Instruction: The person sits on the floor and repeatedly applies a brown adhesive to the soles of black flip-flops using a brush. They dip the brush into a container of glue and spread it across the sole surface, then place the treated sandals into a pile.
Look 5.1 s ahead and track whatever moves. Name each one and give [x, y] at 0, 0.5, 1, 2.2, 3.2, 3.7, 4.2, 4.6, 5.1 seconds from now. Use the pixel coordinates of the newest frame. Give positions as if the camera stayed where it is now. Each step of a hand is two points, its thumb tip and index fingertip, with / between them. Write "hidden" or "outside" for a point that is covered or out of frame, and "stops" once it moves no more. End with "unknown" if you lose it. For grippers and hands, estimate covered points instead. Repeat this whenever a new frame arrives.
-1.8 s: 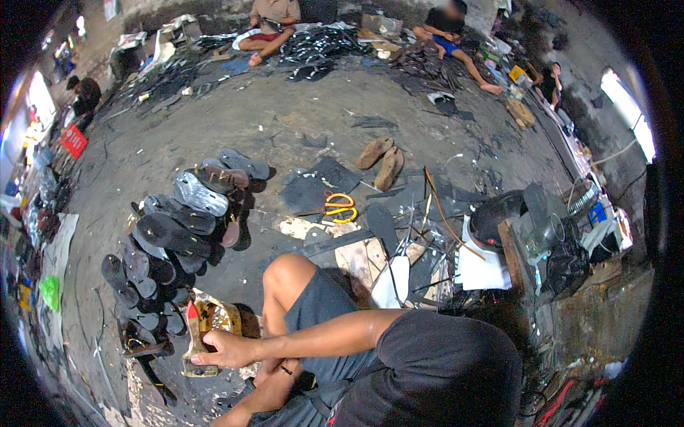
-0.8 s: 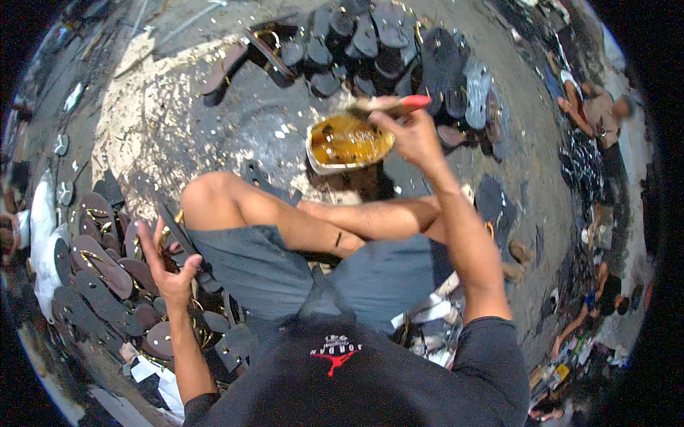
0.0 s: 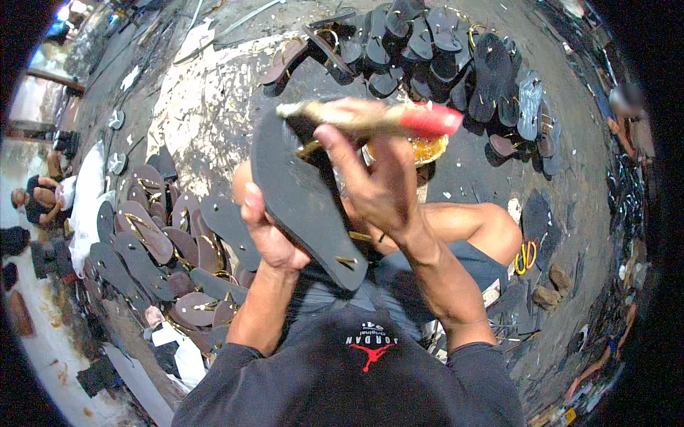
glue brush with red-tipped handle: [369, 116] [410, 120] [466, 132] [400, 142] [386, 81] [394, 177] [505, 163] [498, 141] [451, 108]
black-soled flip-flop with gold straps: [305, 197] [296, 230] [291, 187] [305, 94] [326, 130] [326, 105] [336, 102] hidden hidden
left hand: [230, 188]/[277, 151] [233, 212]/[304, 181] [254, 193]/[298, 177] [289, 105]/[307, 105] [329, 94]/[352, 102] [289, 93]/[352, 91] [316, 74]/[342, 73] [290, 55]/[303, 60] [230, 222]/[213, 228]
right hand: [319, 158]/[324, 136] [392, 132]/[397, 125] [466, 137]/[468, 126] [386, 142]/[367, 124] [384, 106]/[396, 91] [351, 187]/[364, 144] [469, 167]/[468, 155] [480, 146]/[478, 142] [441, 114]/[439, 112]

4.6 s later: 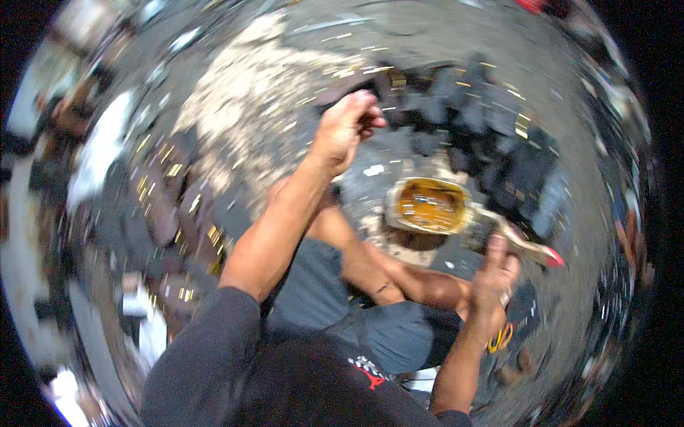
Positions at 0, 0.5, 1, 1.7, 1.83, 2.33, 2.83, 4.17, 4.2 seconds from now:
glue brush with red-tipped handle: [513, 237] [481, 191] [475, 184] [434, 192] [434, 199] [410, 210] [431, 250] [517, 302] [511, 292]
black-soled flip-flop with gold straps: hidden [195, 213] [260, 202] [349, 260] [347, 259] [349, 246] [343, 190] [503, 116] [503, 116]
left hand: [356, 92]/[366, 101] [237, 225]/[218, 224] [279, 223]/[236, 166] [311, 214]/[367, 206] [305, 219]/[365, 217] [316, 199]/[379, 201] [321, 181]/[376, 185] [436, 105]/[446, 114] [423, 107]/[434, 114]
right hand: [496, 238]/[495, 231] [471, 194]/[469, 189] [459, 198]/[466, 189] [398, 201]/[411, 179] [397, 208]/[407, 190] [387, 225]/[385, 208] [396, 255]/[406, 239] [494, 297]/[505, 282] [489, 288]/[496, 275]

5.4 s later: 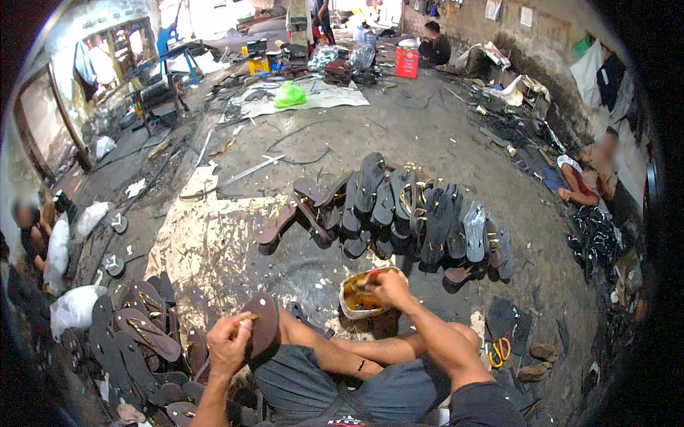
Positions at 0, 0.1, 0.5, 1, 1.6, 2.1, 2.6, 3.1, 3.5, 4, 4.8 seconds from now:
glue brush with red-tipped handle: [370, 280] [387, 261] [451, 251] [399, 277] [424, 277] [356, 302] [335, 300] [441, 295] [440, 271] [375, 280] [427, 262]
black-soled flip-flop with gold straps: [260, 329] [263, 330] [292, 321] [327, 344] [326, 369] [309, 301] [317, 299] [376, 186] hidden hidden hidden
black-soled flip-flop with gold straps: hidden hidden hidden [221, 364] [221, 364] [221, 364] [221, 364] [221, 364] [221, 364] [219, 354] [255, 342]
left hand: [249, 325]/[241, 311] [273, 339]/[250, 310] [256, 303]/[291, 298] [293, 323]/[319, 317] [291, 354]/[327, 344] [276, 282]/[308, 275] [287, 278]/[317, 275] [344, 184]/[358, 195] [197, 295]/[198, 310] [211, 376]/[207, 368] [251, 345]/[247, 326]
right hand: [367, 286]/[372, 277] [380, 274]/[382, 264] [430, 255]/[426, 253] [373, 288]/[368, 280] [406, 278]/[403, 272] [331, 318]/[331, 307] [320, 323]/[315, 310] [417, 306]/[422, 291] [433, 273]/[429, 267] [378, 284]/[381, 277] [424, 269]/[423, 261]

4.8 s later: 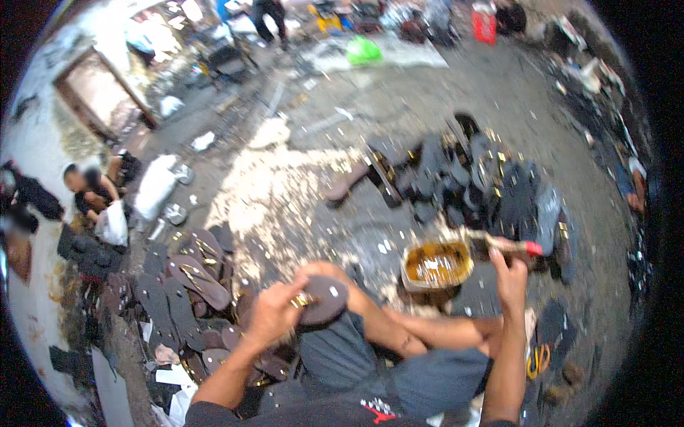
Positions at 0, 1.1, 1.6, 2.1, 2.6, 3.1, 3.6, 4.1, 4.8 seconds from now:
glue brush with red-tipped handle: [500, 244] [501, 251] [502, 252] [515, 255] [445, 242] [502, 259] [445, 254] [379, 313] [520, 300]
black-soled flip-flop with gold straps: [305, 302] [335, 304] [342, 304] [346, 298] [387, 311] [378, 339] [373, 249] [374, 235] [442, 148]
left hand: [301, 304]/[301, 283] [313, 272]/[347, 265] [317, 274]/[353, 262] [308, 262]/[359, 254] [349, 264]/[393, 255] [349, 319]/[396, 320] [341, 235]/[377, 222] [359, 231]/[392, 230] [412, 164]/[418, 169]
right hand: [496, 252]/[496, 243] [499, 251]/[495, 248] [502, 253]/[496, 252] [511, 256]/[509, 248] [413, 251]/[421, 235] [476, 259]/[478, 248] [411, 265]/[415, 249] [391, 293]/[391, 285] [502, 298]/[510, 285]

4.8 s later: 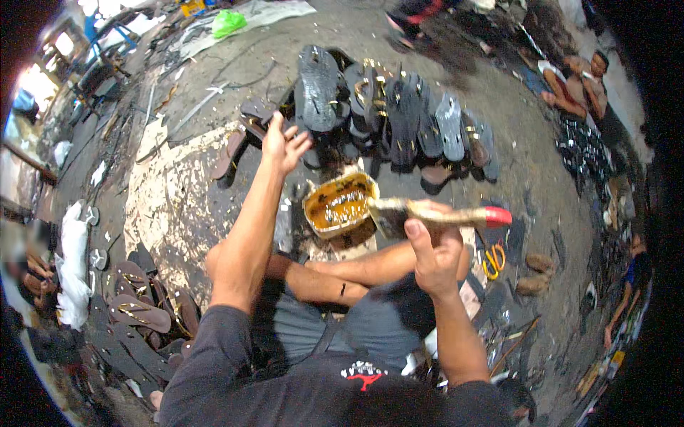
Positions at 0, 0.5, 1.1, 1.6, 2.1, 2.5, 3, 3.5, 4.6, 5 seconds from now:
glue brush with red-tipped handle: [438, 216] [421, 165] [345, 194] [446, 147] [300, 194] [355, 186] [324, 217] [285, 265] [423, 156] [348, 187]
black-soled flip-flop with gold straps: [139, 313] [137, 311] [162, 258] [190, 251] [278, 279] [287, 307] [266, 236] [272, 215] hidden hidden
black-soled flip-flop with gold straps: [116, 360] [116, 360] hidden hidden hidden hidden hidden hidden [110, 339] [145, 307]
left hand: [285, 113]/[296, 117] [140, 297]/[148, 303] [151, 268]/[148, 260] [209, 283]/[198, 249] [223, 266]/[258, 235] [238, 289]/[282, 266] [223, 235]/[256, 213] [240, 221]/[279, 211] [97, 308]/[96, 315] [142, 302]/[127, 299]
right hand: [416, 220]/[421, 203] [411, 168]/[410, 172] [349, 204]/[353, 196] [430, 153]/[428, 152] [280, 222]/[278, 204] [335, 200]/[334, 188] [295, 254]/[292, 239] [287, 272]/[276, 257] [417, 156]/[413, 159] [349, 199]/[351, 191]

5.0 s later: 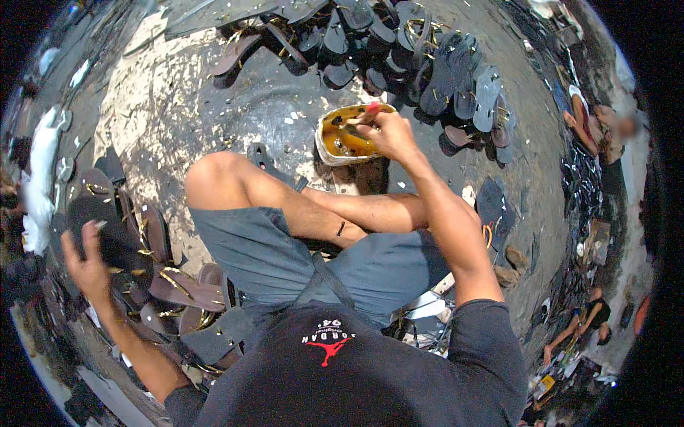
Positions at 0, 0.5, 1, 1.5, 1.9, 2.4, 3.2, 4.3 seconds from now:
glue brush with red-tipped handle: [361, 117] [466, 115] [342, 111] [428, 124] [371, 159] [305, 204] [465, 142] [424, 138]
black-soled flip-flop with gold straps: [102, 237] [196, 187] [281, 209] [296, 253] [268, 155] [254, 123] [272, 23] [272, 23]
left hand: [99, 230]/[82, 226] [214, 191]/[168, 155] [225, 176]/[266, 149] [248, 243]/[308, 207] [214, 146]/[267, 123] [227, 118]/[274, 109] [222, 33]/[231, 38] [232, 208]/[191, 152]
right hand: [360, 130]/[363, 123] [459, 122]/[458, 116] [303, 136]/[309, 112] [389, 128]/[386, 112] [329, 172]/[328, 153] [298, 200]/[286, 184] [449, 146]/[449, 137] [431, 140]/[432, 129]

